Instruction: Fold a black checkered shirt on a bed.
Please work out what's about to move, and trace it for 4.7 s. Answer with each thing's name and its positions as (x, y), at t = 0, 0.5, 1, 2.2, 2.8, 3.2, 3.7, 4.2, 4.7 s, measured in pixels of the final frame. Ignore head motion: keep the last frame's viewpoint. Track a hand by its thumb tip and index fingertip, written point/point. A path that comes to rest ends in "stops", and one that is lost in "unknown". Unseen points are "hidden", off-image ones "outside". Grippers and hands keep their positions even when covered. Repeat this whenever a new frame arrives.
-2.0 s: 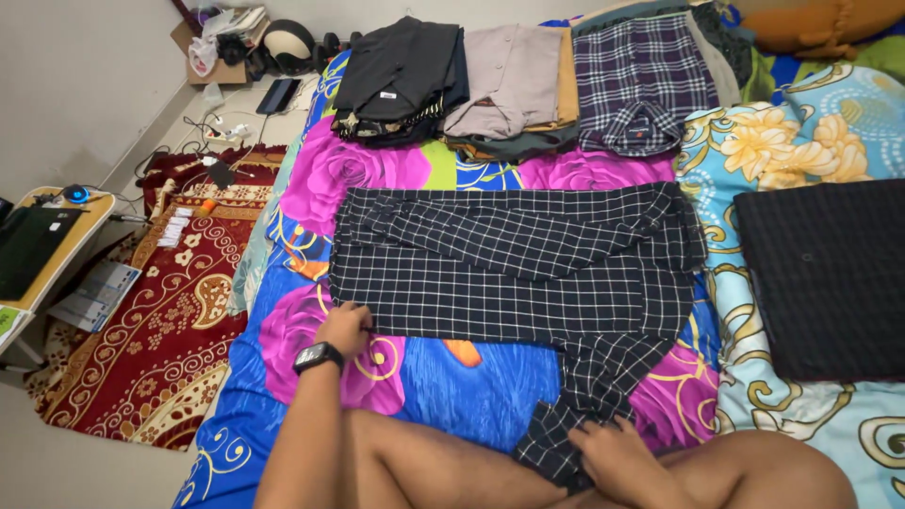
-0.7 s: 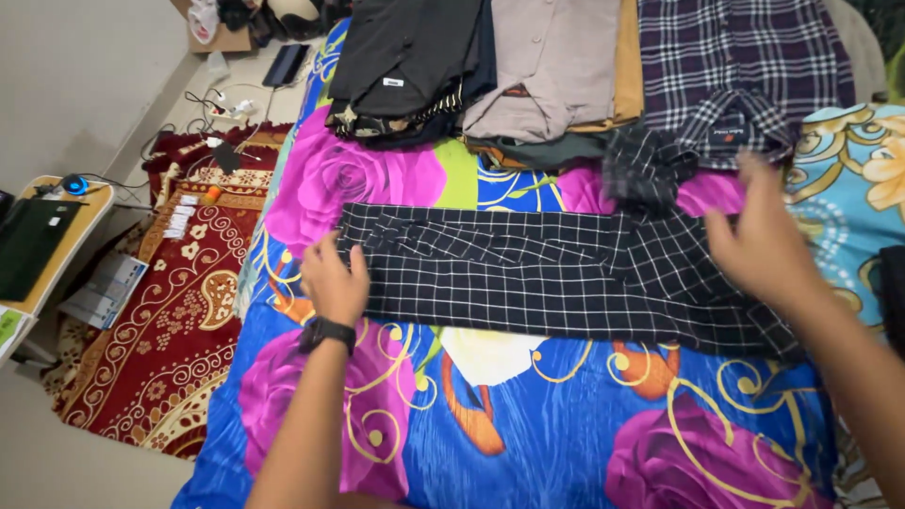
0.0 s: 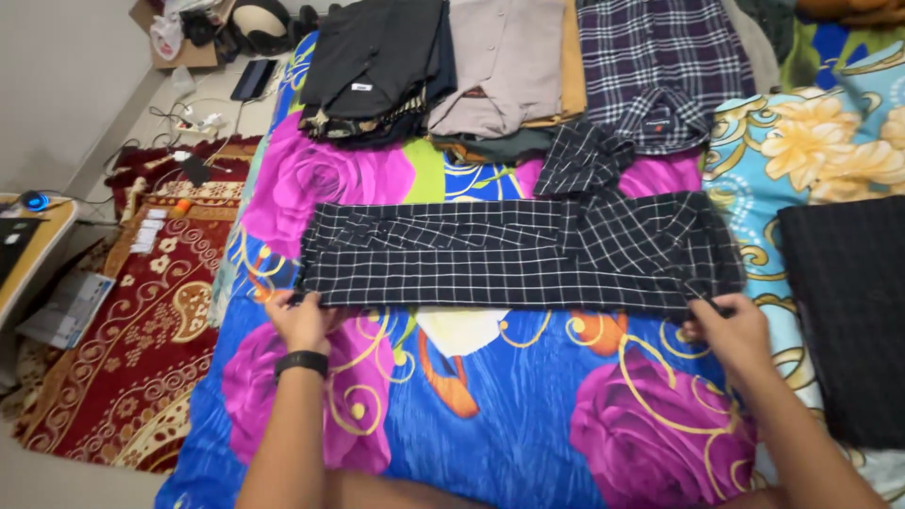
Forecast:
black checkered shirt: (520, 254) (509, 339) (498, 328) (483, 339) stops
left hand: (316, 294)/(289, 294) (290, 369)/(266, 357) (283, 352)/(274, 350) (343, 359)/(327, 313) (363, 380)/(339, 325) (360, 378)/(335, 323) stops
right hand: (695, 306)/(706, 305) (687, 425)/(705, 421) (483, 379)/(486, 345) (450, 375)/(449, 335) (373, 375)/(384, 334) (386, 387)/(396, 338) (540, 420)/(549, 374) (620, 439)/(653, 400) (502, 418)/(509, 373)

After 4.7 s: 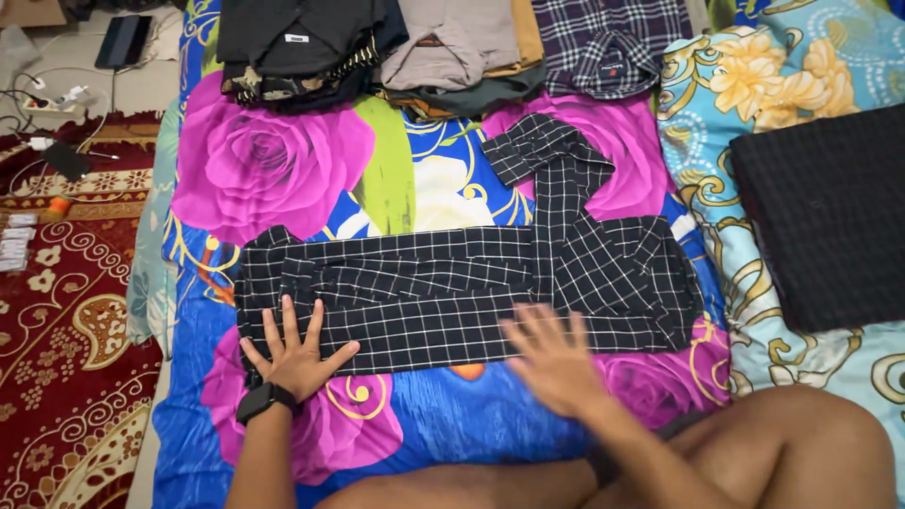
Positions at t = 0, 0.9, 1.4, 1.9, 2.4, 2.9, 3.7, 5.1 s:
left hand: (355, 350)/(316, 301) (352, 349)/(315, 303) (333, 370)/(330, 330) (290, 331)/(243, 316) (489, 308)/(474, 329) (502, 311)/(493, 323) (529, 341)/(594, 331) (546, 337)/(572, 374)
right hand: (513, 361)/(512, 319) (506, 333)/(526, 290) (501, 328)/(524, 289) (495, 331)/(517, 290) (496, 331)/(517, 290) (494, 332)/(513, 290) (549, 392)/(531, 391) (540, 382)/(532, 389)

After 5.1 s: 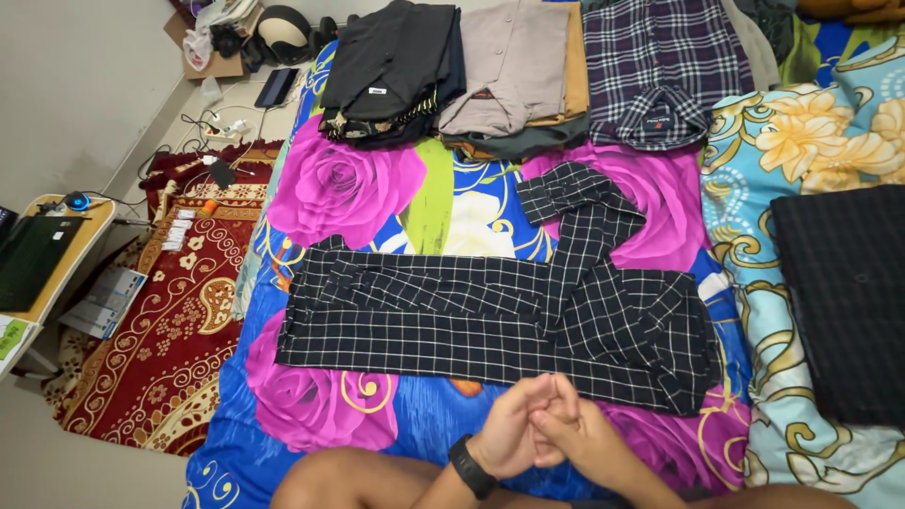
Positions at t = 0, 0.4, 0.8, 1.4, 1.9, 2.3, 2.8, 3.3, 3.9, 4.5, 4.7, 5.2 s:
left hand: (541, 368)/(560, 409) (554, 375)/(543, 421) (537, 392)/(539, 394) (569, 394)/(586, 374) (584, 398)/(594, 382) (594, 418)/(604, 400) (600, 424)/(605, 415) (598, 409)/(613, 418) (596, 409)/(605, 426) (602, 406)/(626, 390) (555, 369)/(558, 351) (513, 343)/(563, 324)
right hand: (541, 419)/(535, 425) (544, 409)/(532, 397) (579, 373)/(559, 343) (576, 409)/(595, 425) (590, 362)/(573, 406) (611, 353)/(603, 404) (622, 351)/(580, 386) (633, 354)/(574, 379) (639, 354)/(578, 367) (649, 350)/(599, 356) (620, 360)/(603, 357) (569, 402)/(499, 390)

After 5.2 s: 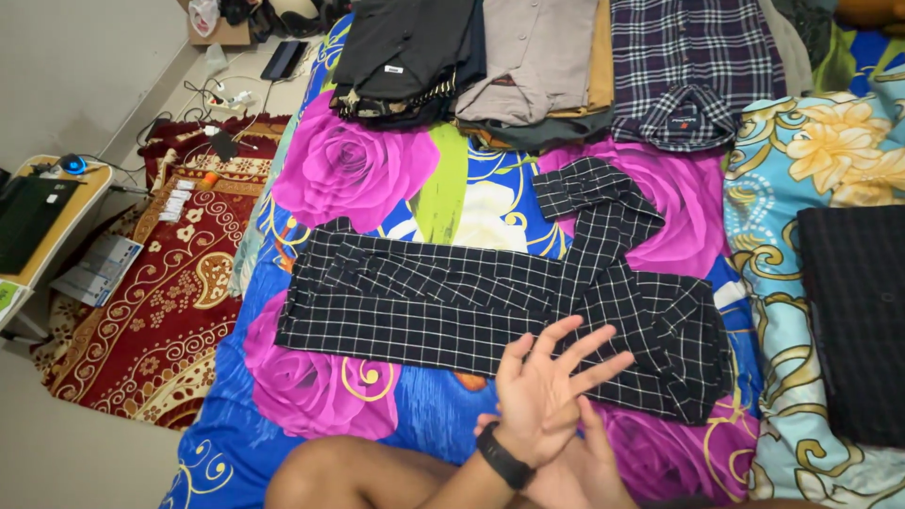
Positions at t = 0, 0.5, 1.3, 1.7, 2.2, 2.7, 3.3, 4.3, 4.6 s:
left hand: (526, 335)/(578, 318) (528, 343)/(571, 342) (510, 350)/(498, 332) (482, 329)/(492, 332) (466, 328)/(458, 301) (452, 316)/(455, 299) (357, 276)/(340, 265) (337, 293)/(318, 277) (329, 295)/(314, 277)
right hand: (581, 398)/(508, 382) (562, 408)/(520, 412) (641, 257)/(661, 242) (611, 215)/(617, 217) (605, 397)/(596, 344) (632, 346)/(634, 335) (637, 350)/(636, 327) (631, 342)/(634, 330) (637, 336)/(639, 326)

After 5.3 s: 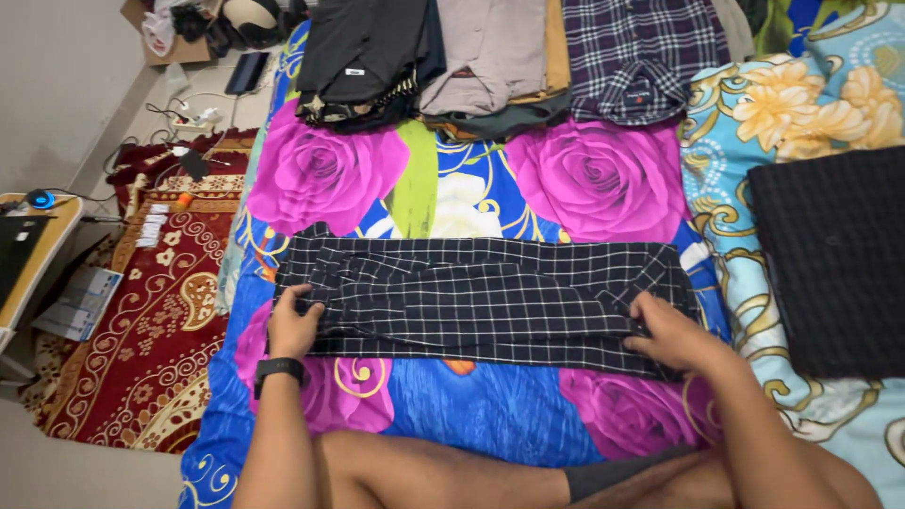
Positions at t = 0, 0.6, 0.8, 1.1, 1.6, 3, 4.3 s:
left hand: (321, 305)/(309, 287) (314, 303)/(298, 291) (324, 306)/(301, 292) (318, 309)/(301, 295) (313, 297)/(308, 283) (552, 335)/(537, 274) (368, 328)/(345, 281)
right hand: (632, 339)/(637, 313) (640, 328)/(642, 314) (617, 331)/(626, 308) (635, 327)/(627, 314) (629, 329)/(625, 314) (554, 345)/(552, 305) (558, 347)/(558, 303)

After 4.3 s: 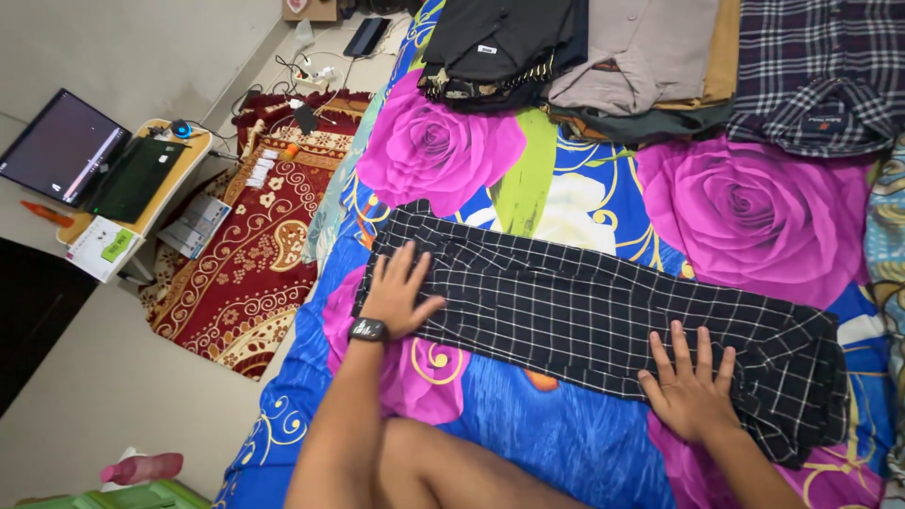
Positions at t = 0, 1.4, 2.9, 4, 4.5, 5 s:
black checkered shirt: (587, 315) (587, 315) (588, 307) (640, 330) (686, 336) (680, 326)
left hand: (444, 307)/(431, 255) (457, 333)/(446, 271) (426, 267)/(366, 239) (542, 259)/(529, 246) (789, 452)/(813, 406) (551, 310)/(540, 301)
right hand: (642, 377)/(653, 330) (487, 311)/(493, 271) (680, 378)/(703, 331) (826, 342)/(825, 322) (819, 338)/(804, 335) (774, 362)/(833, 331)

